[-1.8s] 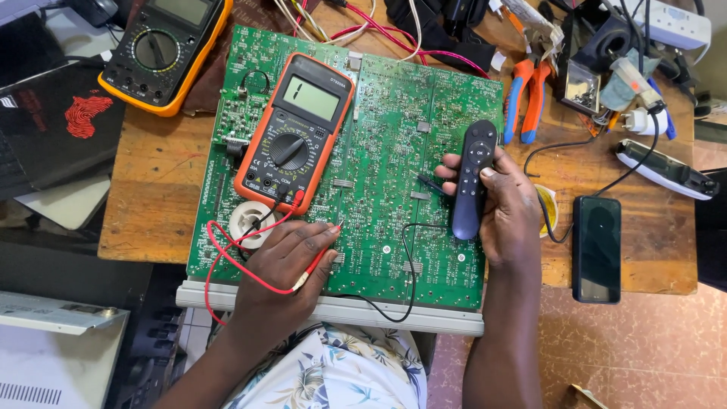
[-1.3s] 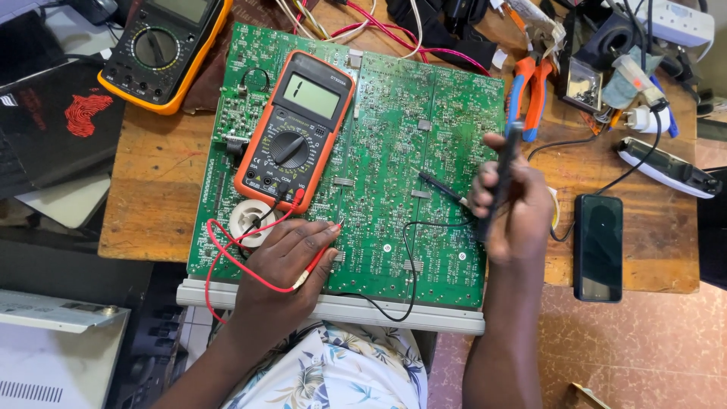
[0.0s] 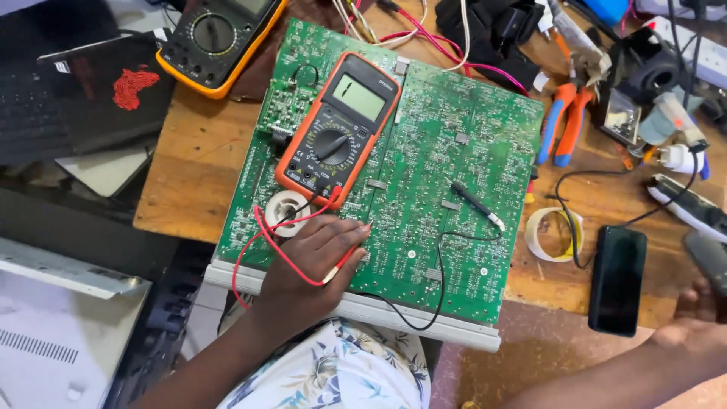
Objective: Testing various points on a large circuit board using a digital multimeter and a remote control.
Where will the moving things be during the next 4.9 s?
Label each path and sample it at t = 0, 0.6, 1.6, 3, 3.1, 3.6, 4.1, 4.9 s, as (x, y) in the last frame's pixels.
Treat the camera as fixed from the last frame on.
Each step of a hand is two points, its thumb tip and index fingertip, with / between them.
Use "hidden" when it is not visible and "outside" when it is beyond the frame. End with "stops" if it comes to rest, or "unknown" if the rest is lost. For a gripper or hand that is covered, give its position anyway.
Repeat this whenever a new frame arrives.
dark remote control: (710, 261) (672, 266) hidden hidden hidden hidden hidden hidden
black multimeter probe: (477, 206) (477, 206) (489, 199) (412, 233) (411, 232) stops
right hand: outside (690, 282)/(683, 295) (510, 214)/(508, 212) (397, 226)/(397, 220) (395, 226)/(395, 218) stops

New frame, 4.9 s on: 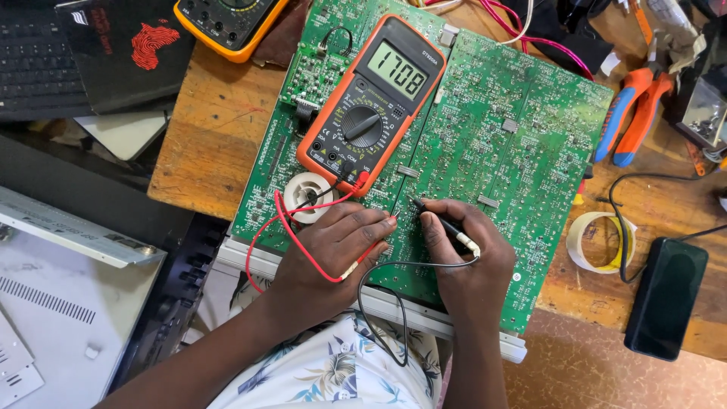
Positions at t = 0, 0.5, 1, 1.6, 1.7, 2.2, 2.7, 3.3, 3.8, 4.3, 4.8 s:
black multimeter probe: (450, 227) (450, 228) (449, 228) (448, 228) (448, 228) (449, 228) (450, 229) (448, 229) (477, 247) (528, 276) (500, 243)
red multimeter probe: (368, 250) (368, 249) (367, 249) (367, 250) (369, 249) (370, 249) (370, 250) (369, 251) (368, 255) (428, 229) (437, 224)
left hand: (386, 245)/(395, 224) (387, 245)/(396, 224) (386, 246)/(396, 223) (388, 245)/(396, 225) (388, 245)/(396, 223) (389, 245)/(398, 222) (390, 245)/(399, 223) (389, 246)/(398, 224) (388, 247)/(401, 230) (443, 228)/(460, 204) (457, 228)/(470, 203)
right hand: (428, 217)/(427, 207) (428, 217)/(427, 208) (428, 217)/(427, 208) (428, 218)/(427, 208) (428, 218)/(427, 208) (430, 217)/(429, 208) (430, 218)/(430, 208) (430, 217)/(429, 209) (451, 225)/(452, 221) (509, 252)/(519, 247) (490, 229)/(493, 220)

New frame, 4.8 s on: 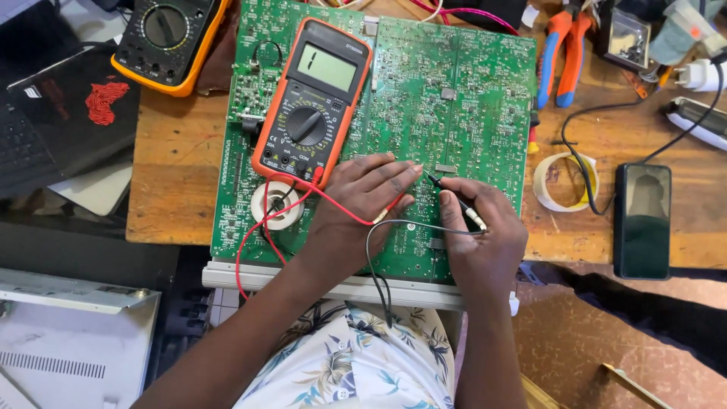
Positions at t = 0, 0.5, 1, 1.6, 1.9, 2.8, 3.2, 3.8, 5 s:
black multimeter probe: (459, 202) (463, 196) (470, 187) (475, 183) stops
right hand: (446, 191)/(447, 183) (451, 184)/(450, 176) (454, 176)/(451, 171) (463, 170)/(459, 168) (466, 173)/(460, 170) (467, 171)/(461, 170) (465, 170)/(462, 169) (471, 166)/(465, 169) (474, 164)/(468, 165)

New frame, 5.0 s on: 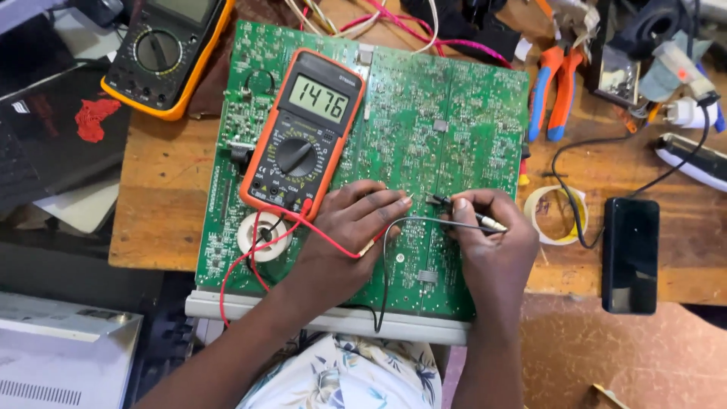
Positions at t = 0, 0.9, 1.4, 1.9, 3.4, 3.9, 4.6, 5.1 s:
dark remote control: hidden hidden hidden hidden hidden hidden (660, 225) (525, 164)
black multimeter probe: (468, 214) (469, 209) (469, 207) (468, 205) (442, 223) stops

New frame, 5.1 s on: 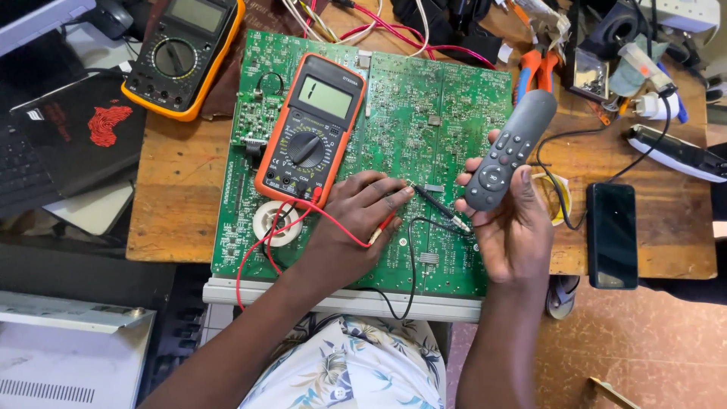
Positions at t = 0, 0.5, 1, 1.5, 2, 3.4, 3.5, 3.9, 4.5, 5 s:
dark remote control: (511, 150) (508, 155) (541, 158) (568, 151) (569, 154) hidden hidden hidden hidden hidden
black multimeter probe: (441, 208) (441, 208) (441, 208) (441, 208) (441, 208) (441, 208) (441, 208) (441, 208) (441, 208) (501, 185)
red multimeter probe: (387, 219) (386, 221) (386, 221) (386, 222) (386, 220) (386, 218) (386, 219) (387, 218) (387, 215) (377, 206)
left hand: (400, 217)/(412, 194) (397, 218)/(414, 193) (398, 219)/(413, 192) (400, 218)/(410, 195) (400, 218)/(411, 195) (395, 221)/(411, 192) (396, 220)/(412, 191) (395, 220)/(413, 191) (398, 217)/(410, 189) (386, 205)/(402, 185)
right hand: (525, 170)/(494, 137) (525, 176)/(492, 152) (576, 168)/(535, 147) (608, 164)/(556, 145) (610, 168)/(557, 146) (586, 220)/(637, 218) (588, 219)/(638, 209) (600, 213)/(663, 217) (505, 211)/(498, 206) (498, 195)/(509, 169)

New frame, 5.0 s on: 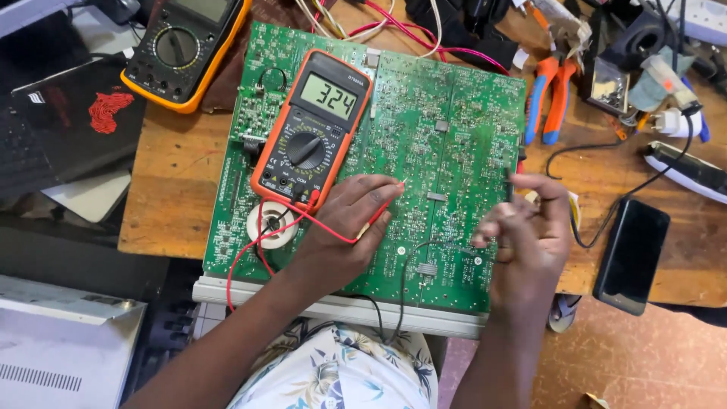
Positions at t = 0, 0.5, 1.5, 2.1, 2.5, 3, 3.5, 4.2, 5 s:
black multimeter probe: (509, 199) (479, 192) (448, 196) (455, 189) (449, 187) (447, 185) (522, 229) (481, 179) (458, 171)
right hand: (505, 209)/(519, 182) (479, 185)/(459, 185) (432, 189)/(424, 182) (440, 183)/(431, 175) (433, 184)/(429, 175) (434, 183)/(430, 172) (485, 195)/(509, 195) (451, 182)/(447, 166) (440, 165)/(434, 162)

